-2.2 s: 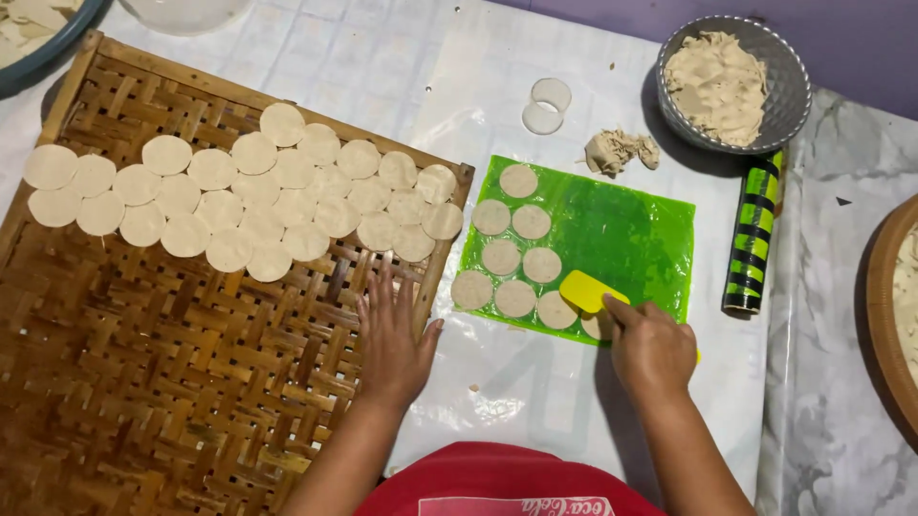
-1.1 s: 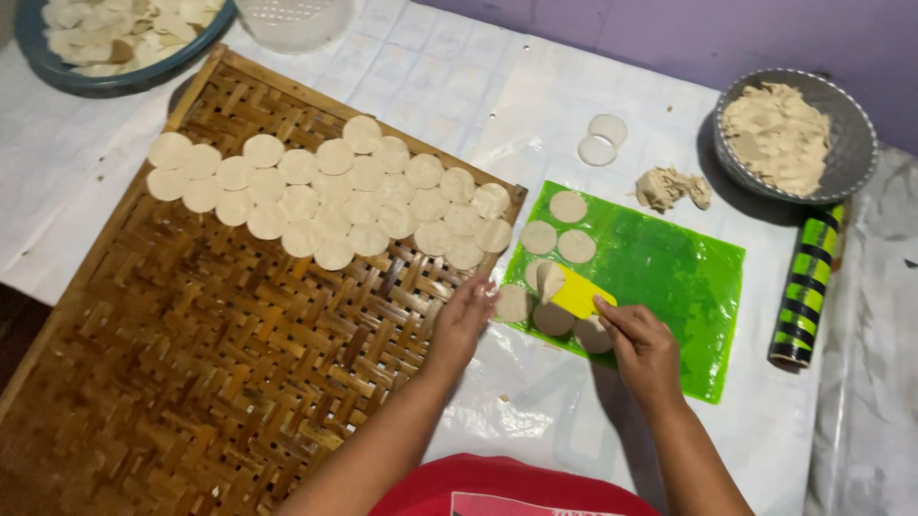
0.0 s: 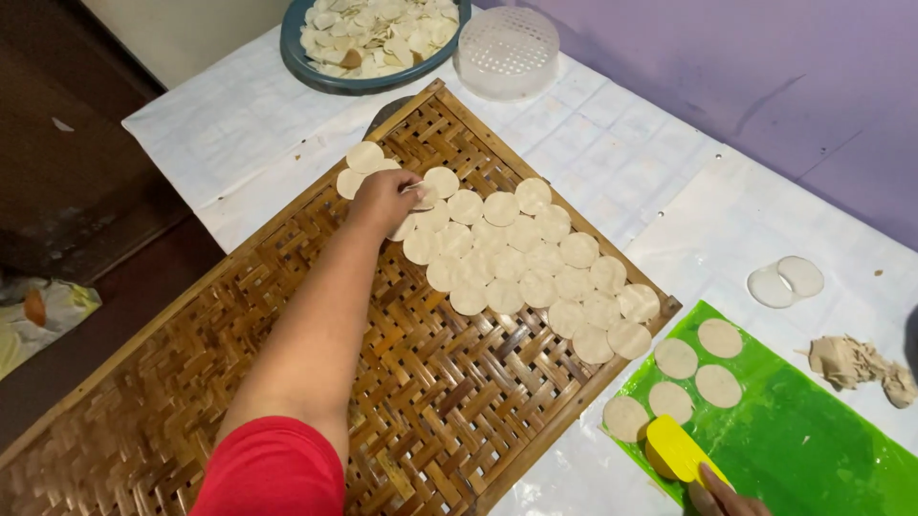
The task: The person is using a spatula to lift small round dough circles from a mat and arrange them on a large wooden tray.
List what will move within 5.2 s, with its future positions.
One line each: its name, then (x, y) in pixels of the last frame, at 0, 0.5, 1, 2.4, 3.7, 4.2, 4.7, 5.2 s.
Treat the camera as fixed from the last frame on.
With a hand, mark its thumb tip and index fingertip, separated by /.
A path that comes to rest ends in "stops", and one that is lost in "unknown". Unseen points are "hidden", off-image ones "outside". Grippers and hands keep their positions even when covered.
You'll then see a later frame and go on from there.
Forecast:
yellow spatula: (684, 454) (696, 451) (710, 448) (751, 403) hidden hidden (695, 441) (745, 391)
round dough circle: (420, 195) (415, 156) stops
round dough circle: (717, 386) (717, 386) (717, 386) (717, 371) (407, 142) (442, 142) stops
left hand: (423, 190)/(418, 181) (409, 151)/(407, 147) (404, 158)/(396, 123) (612, 418)/(614, 379) (410, 140)/(411, 136) (428, 130)/(429, 129) (424, 138)/(426, 135) (430, 139)/(419, 109)

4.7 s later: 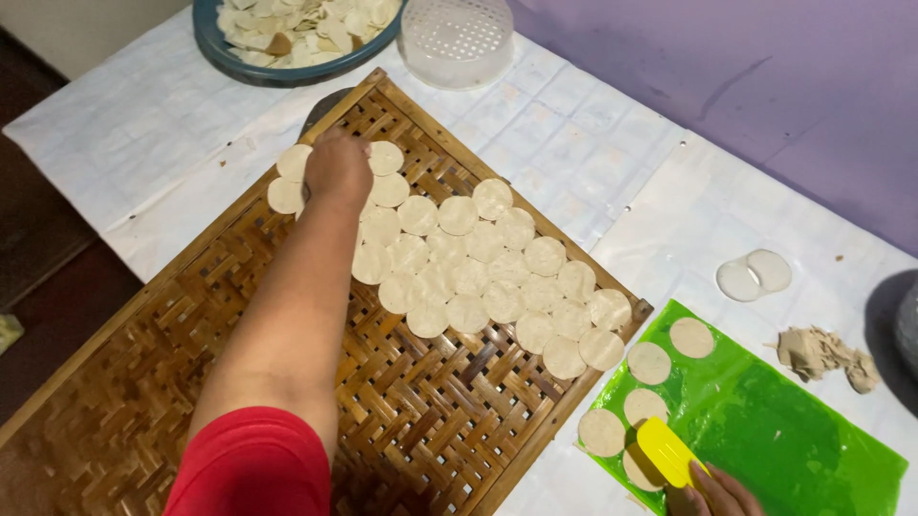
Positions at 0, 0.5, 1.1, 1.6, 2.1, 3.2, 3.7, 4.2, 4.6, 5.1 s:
yellow spatula: (671, 454) (721, 415) (722, 377) (730, 365) (681, 386) (647, 428) (654, 434) (659, 438) (725, 434) (692, 462)
round dough circle: (691, 337) (691, 337) (691, 337) (691, 334) (643, 358) (316, 185) (362, 129) (358, 139) stops
left hand: (360, 156)/(363, 151) (366, 159)/(350, 125) (528, 329)/(509, 274) (592, 411)/(587, 364) (586, 347)/(621, 374) (328, 191)/(316, 182) (357, 132)/(350, 124) (348, 138)/(336, 137) (439, 215)/(422, 178) (568, 457)/(571, 419)
right hand: outside/(683, 498) (731, 447)/(736, 429) (747, 406)/(738, 393) (743, 391)/(746, 374) (712, 425)/(712, 397) (671, 458)/(674, 439) unknown

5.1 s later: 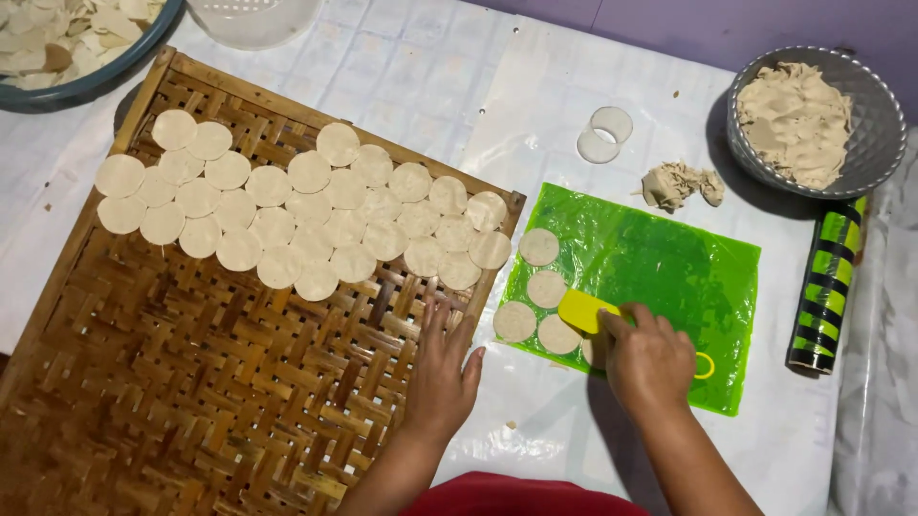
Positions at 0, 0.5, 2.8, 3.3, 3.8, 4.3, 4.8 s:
yellow spatula: (588, 312) (580, 305) (565, 326) (620, 309) (728, 409) (709, 405) (698, 392)
round dough circle: (546, 288) (545, 290) (141, 157) stops
left hand: (478, 348)/(471, 315) (495, 374)/(490, 339) (112, 145)/(70, 117) (393, 301)/(371, 256) (470, 365)/(452, 321) (472, 367)/(454, 326) (471, 371)/(456, 331)
right hand: (612, 334)/(602, 317) (596, 332)/(593, 315) (592, 339)/(589, 328) (641, 335)/(642, 320) (754, 444)/(749, 420) (730, 435)/(731, 416) (720, 414)/(716, 395)

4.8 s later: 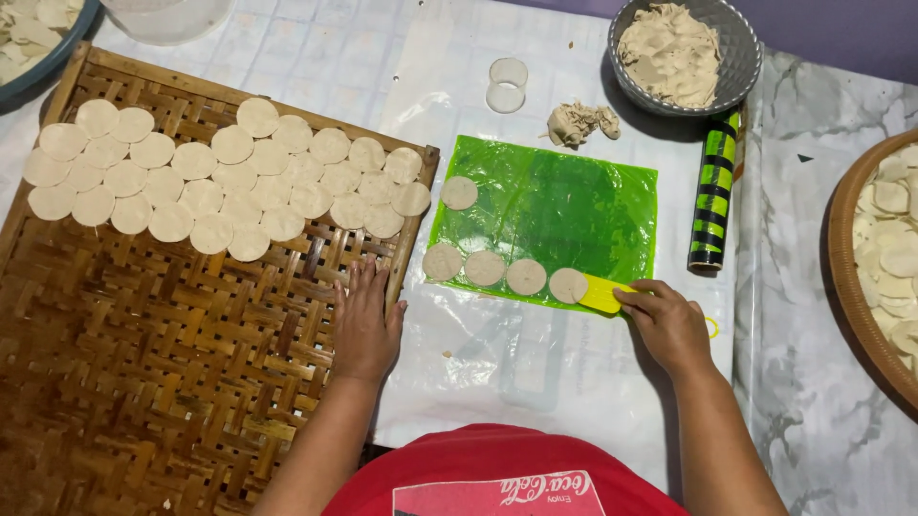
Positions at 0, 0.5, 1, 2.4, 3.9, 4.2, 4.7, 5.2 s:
yellow spatula: (605, 295) (542, 304) (490, 309) (551, 265) (534, 294) (507, 312) (519, 293) (547, 296)
round dough circle: (568, 285) (514, 297) (434, 289) (211, 119) stops
round dough circle: (526, 277) (526, 277) (526, 277) (526, 277) (507, 289) (470, 311) (262, 213) (186, 148)
left hand: (402, 302)/(384, 268) (439, 287)/(460, 286) (424, 283)/(424, 279) (213, 106)/(161, 63) (443, 302)/(449, 285) (456, 308)/(464, 305) (250, 219)/(248, 214) (161, 144)/(162, 140)
right hand: (625, 310)/(620, 295) (573, 318)/(560, 299) (522, 324)/(508, 305) (575, 282)/(571, 261) (562, 303)/(549, 288) (539, 326)/(520, 307) (549, 311)/(537, 292) (570, 308)/(565, 293)

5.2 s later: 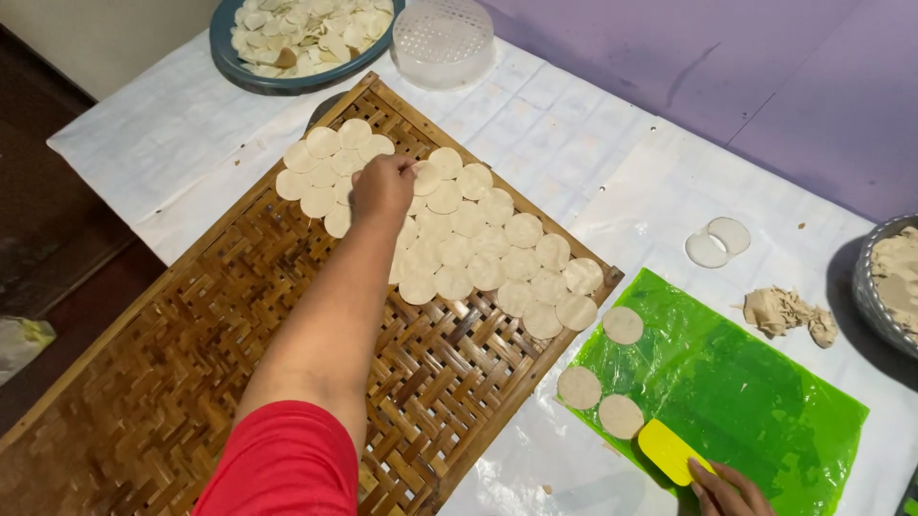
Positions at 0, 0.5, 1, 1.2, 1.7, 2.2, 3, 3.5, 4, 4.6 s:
yellow spatula: (673, 453) (679, 425) (665, 355) (662, 352) (663, 337) (618, 380) (603, 379) (623, 371) (680, 385) (669, 435)
round dough circle: (622, 325) (622, 325) (622, 325) (622, 325) (628, 312) (576, 347) (418, 147) (425, 138) (416, 142) (416, 142)
left hand: (414, 172)/(414, 167) (414, 166)/(394, 126) (572, 371)/(570, 320) (582, 416)/(590, 375) (573, 398)/(573, 360) (552, 329)/(571, 341) (415, 151)/(413, 139) (418, 130)/(417, 121) (470, 198)/(453, 156) (563, 426)/(572, 388)
right hand: (695, 481)/(698, 463) (703, 456)/(703, 436) (685, 380)/(677, 366) (683, 376)/(674, 364) (675, 361)/(676, 347) (639, 413)/(636, 386) (625, 414)/(622, 388) (643, 405)/(644, 381) (697, 424)/(700, 404) (692, 473)/(683, 448)

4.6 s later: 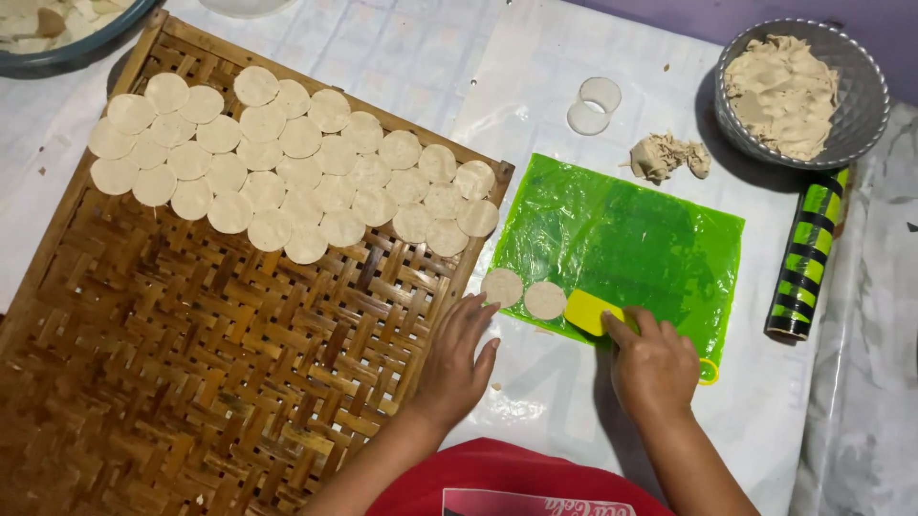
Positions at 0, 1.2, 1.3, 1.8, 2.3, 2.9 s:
yellow spatula: (594, 314) (516, 314) (521, 308) (581, 319) (578, 314) (573, 305)
round dough circle: (545, 300) (419, 274) (375, 245) (205, 82) (216, 72) (197, 66)
left hand: (495, 341)/(493, 303) (414, 279)/(418, 270) (369, 250)/(372, 240) (206, 84)/(195, 75) (214, 77)/(202, 59) (323, 159)/(289, 124)
right hand: (619, 340)/(607, 321) (546, 339)/(536, 316) (550, 333)/(541, 311) (602, 333)/(596, 319) unknown

